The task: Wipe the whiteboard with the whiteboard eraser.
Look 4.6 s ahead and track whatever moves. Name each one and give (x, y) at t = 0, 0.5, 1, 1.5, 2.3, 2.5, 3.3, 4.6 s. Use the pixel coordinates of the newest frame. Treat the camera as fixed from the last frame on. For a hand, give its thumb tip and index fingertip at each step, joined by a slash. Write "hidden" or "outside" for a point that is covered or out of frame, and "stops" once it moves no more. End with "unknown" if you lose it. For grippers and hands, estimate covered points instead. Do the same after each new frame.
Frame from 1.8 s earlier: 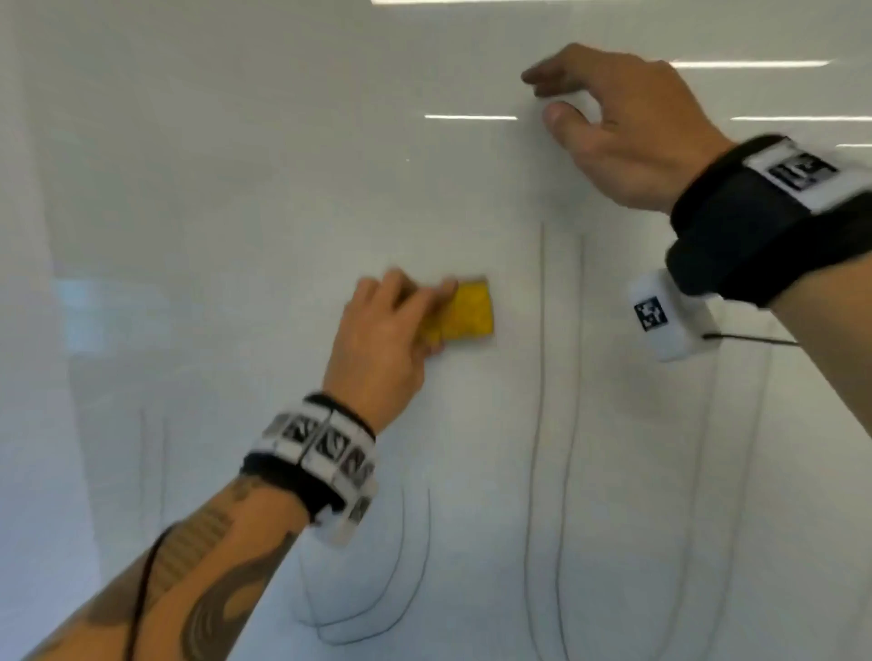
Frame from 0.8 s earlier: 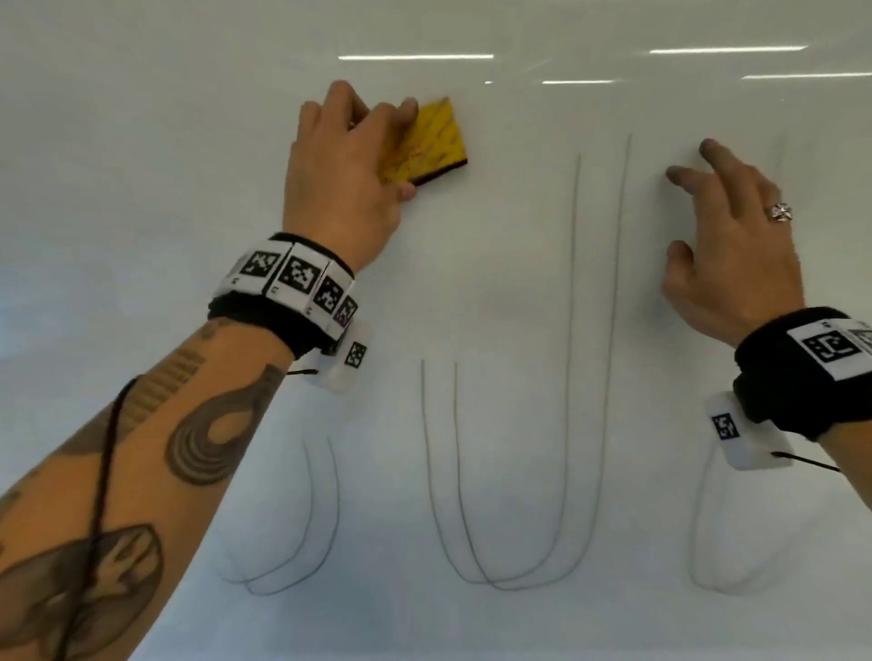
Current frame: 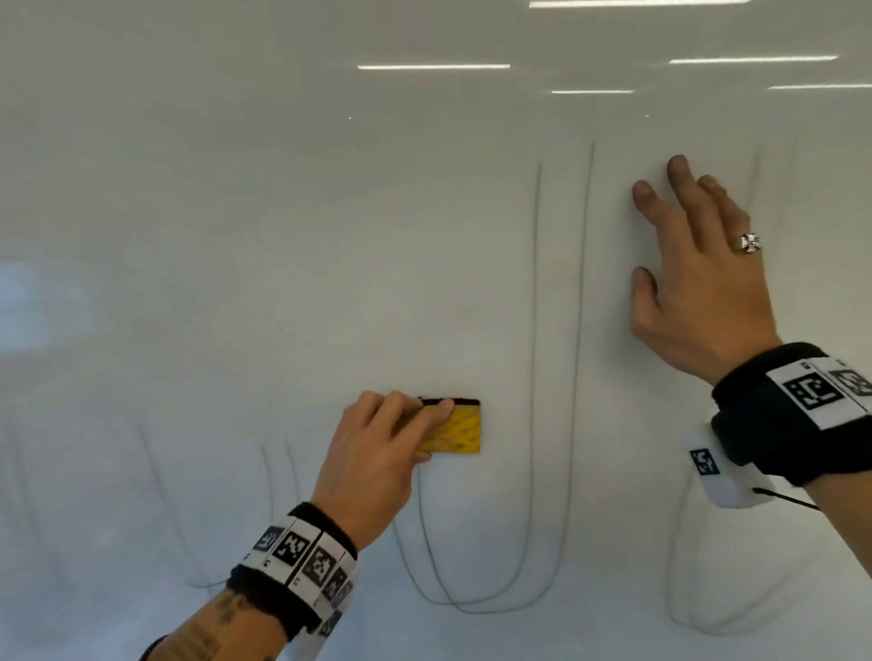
yellow whiteboard eraser: (433, 425) (533, 112) (535, 319) (585, 305) (748, 75) (737, 316) (743, 412) outside
left hand: (417, 444)/(439, 397) (523, 161)/(533, 74) (523, 348)/(540, 291) (562, 324)/(593, 272) (710, 125)/(757, 32) (697, 338)/(752, 283) (713, 431)/(752, 387) outside
right hand: (647, 271)/(655, 188) (666, 279)/(660, 204) (676, 284)/(662, 219) (675, 282)/(662, 219) (846, 266)/(871, 160) (846, 272)/outside (843, 282)/outside outside

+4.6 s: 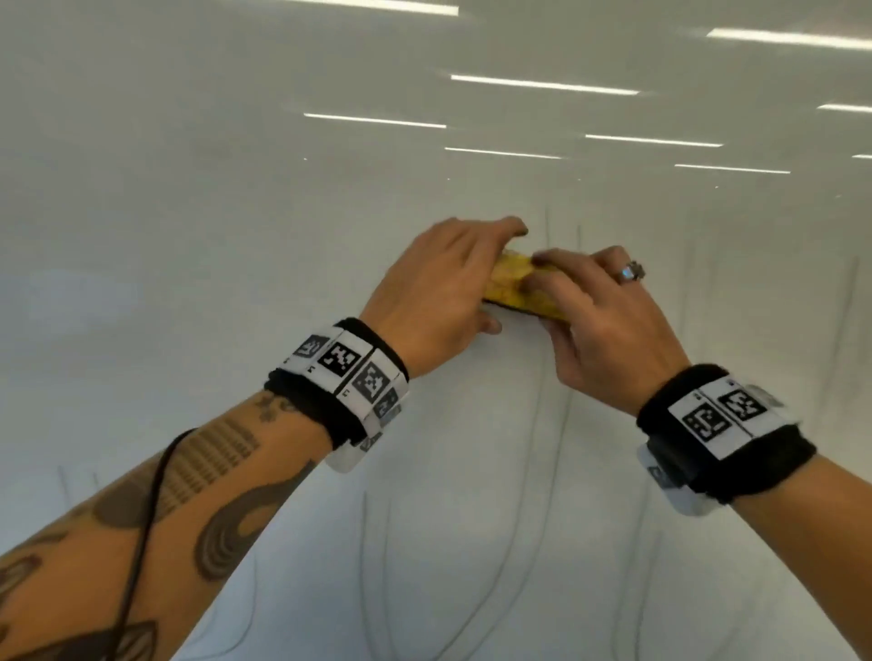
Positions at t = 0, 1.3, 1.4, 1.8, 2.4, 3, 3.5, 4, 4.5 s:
yellow whiteboard eraser: (529, 286) (564, 392) (592, 334) (632, 339) (671, 416) (660, 480) (668, 519) (698, 505) (798, 431)
left hand: (501, 330)/(510, 231) (451, 340)/(471, 176) (452, 340)/(472, 176) (457, 343)/(471, 174) (571, 338)/(620, 187) (558, 347)/(615, 193) (558, 348)/(617, 193) (636, 325)/(674, 186) (687, 337)/(761, 192)
right hand: (556, 309)/(539, 282) (611, 422)/(571, 392) (628, 372)/(598, 338) (686, 369)/(643, 339) (738, 434)/(680, 410) (715, 486)/(663, 472) (719, 519)/(672, 509) (744, 508)/(699, 494) (865, 462)/(805, 430)

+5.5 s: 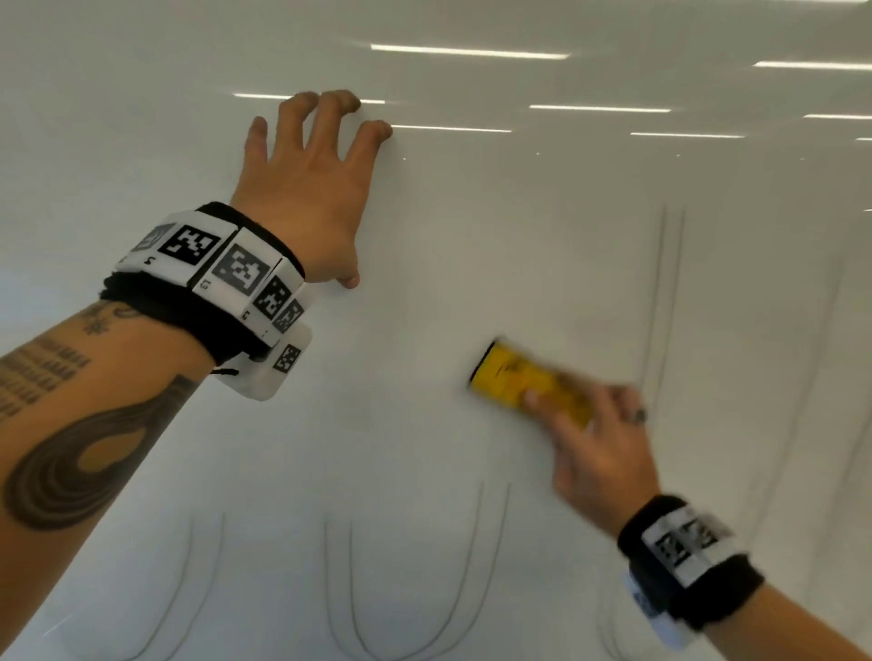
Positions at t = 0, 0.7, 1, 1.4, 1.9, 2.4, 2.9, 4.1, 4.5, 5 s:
yellow whiteboard eraser: (531, 386) (583, 314) (758, 256) (747, 335) (768, 373) (805, 387) (794, 414) (817, 295) (722, 371) (716, 378)
left hand: (353, 287)/(379, 127) (414, 299)/(452, 132) (416, 298)/(453, 132) (412, 297)/(454, 137) (545, 277)/(584, 145) (543, 308)/(616, 164) (541, 306)/(614, 164) (550, 313)/(621, 157) (555, 316)/(626, 160) (690, 263)/(742, 160)
right hand: (569, 426)/(532, 398) (602, 353)/(589, 316) (721, 295)/(754, 257) (723, 377)/(749, 341) (739, 412)/(766, 378) (777, 422)/(804, 393) (767, 450)/(790, 419) (817, 355)/(832, 303) (745, 433)/(738, 378) (773, 432)/(733, 382)

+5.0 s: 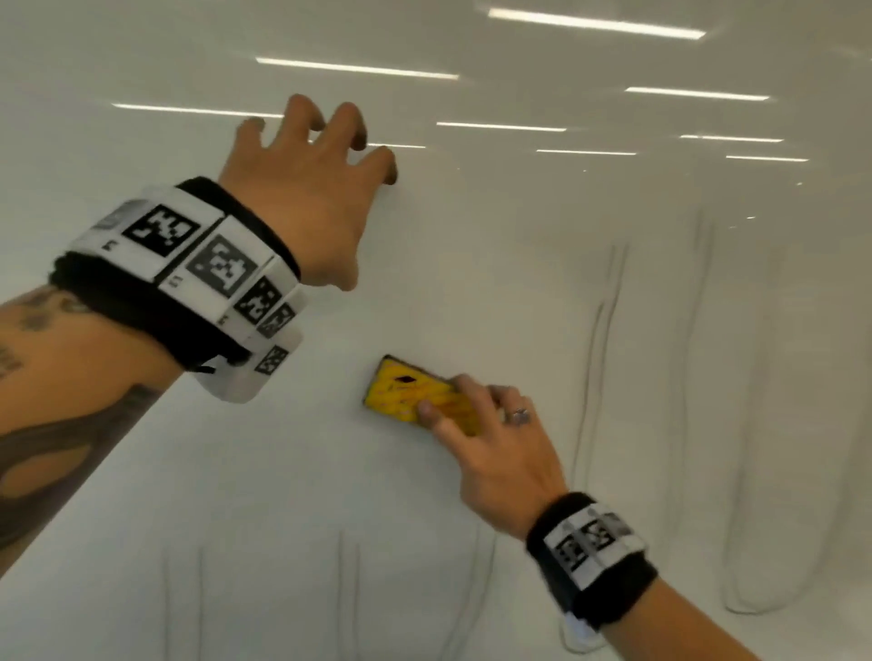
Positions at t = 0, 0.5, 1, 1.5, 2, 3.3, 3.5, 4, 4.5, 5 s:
yellow whiteboard eraser: (421, 398) (546, 375) (601, 334) (576, 431) (562, 472) (768, 283) (737, 362) (802, 311) outside (813, 251)
left hand: (348, 280)/(384, 171) (441, 264)/(496, 144) (423, 261)/(483, 166) (423, 257)/(480, 166) (425, 259)/(476, 179) (572, 288)/(642, 160) (570, 289)/(643, 161) (567, 289)/(640, 163) (570, 257)/(629, 164) (564, 282)/(626, 168)
right hand: (476, 449)/(433, 401) (592, 429)/(560, 376) (642, 390)/(620, 337) (607, 485)/(585, 435) (577, 532)/(568, 479) (770, 342)/(779, 297) (760, 409)/(755, 367) (808, 360)/(819, 318) outside (798, 295)/(821, 254)

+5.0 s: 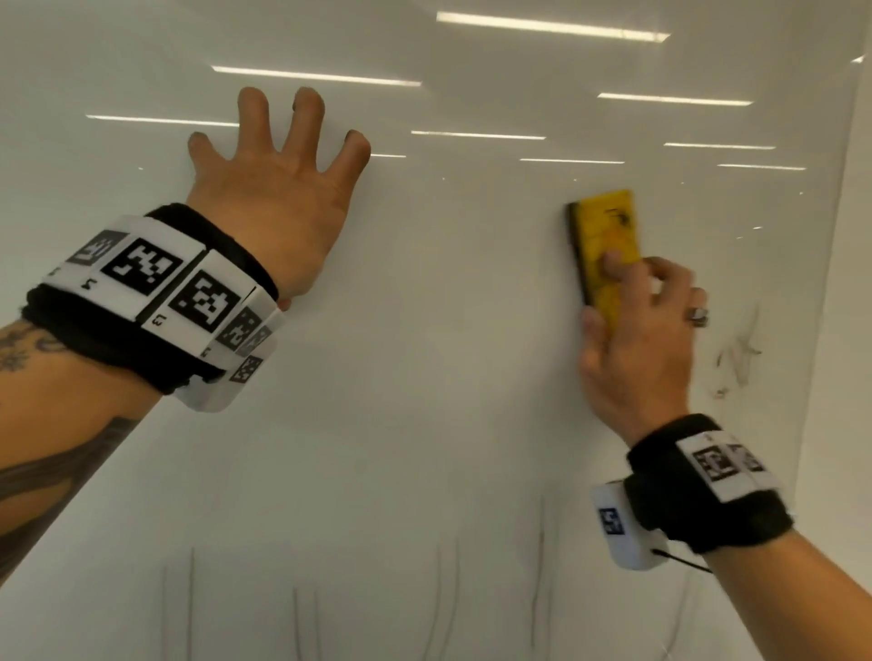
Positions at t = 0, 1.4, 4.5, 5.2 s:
yellow whiteboard eraser: (606, 259) (769, 309) hidden (566, 565)
right hand: (595, 314)/(616, 263) (769, 365)/(785, 317) unknown

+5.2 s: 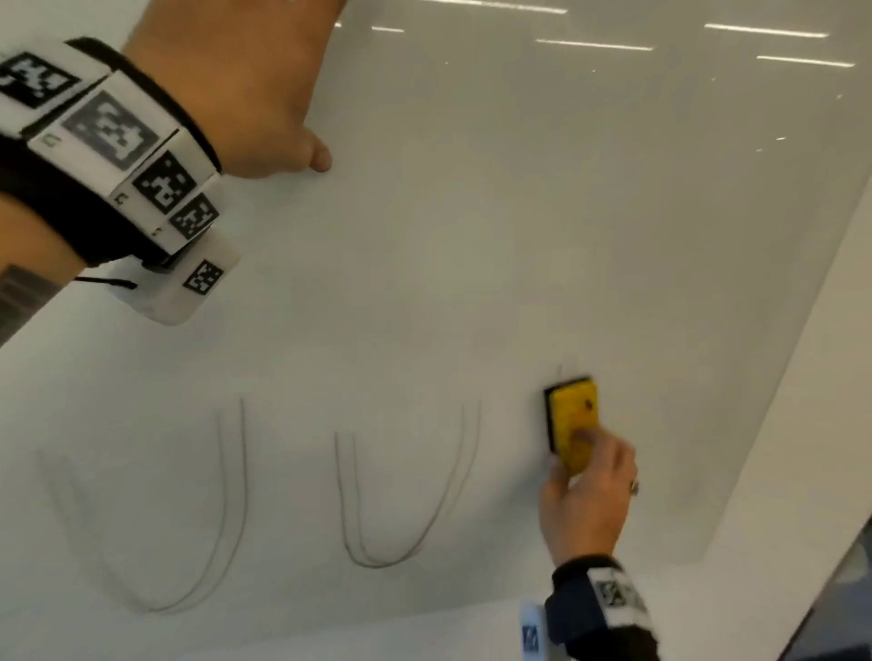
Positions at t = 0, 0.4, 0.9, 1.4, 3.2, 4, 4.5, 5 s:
yellow whiteboard eraser: (574, 424) (494, 469) (458, 490) (437, 543) (358, 427) (228, 455) (196, 473) (108, 487)
left hand: (323, 139)/(280, 39) (185, 264)/(246, 71) (141, 260)/(230, 76) (145, 254)/(225, 76) (132, 230)/(210, 87) outside outside outside
right hand: (552, 464)/(578, 430) (511, 511)/(513, 455) (510, 526)/(465, 479) (480, 544)/(426, 537) (416, 433)/(346, 421) (262, 477)/(217, 456) (236, 486)/(184, 474) (140, 495)/(87, 491)

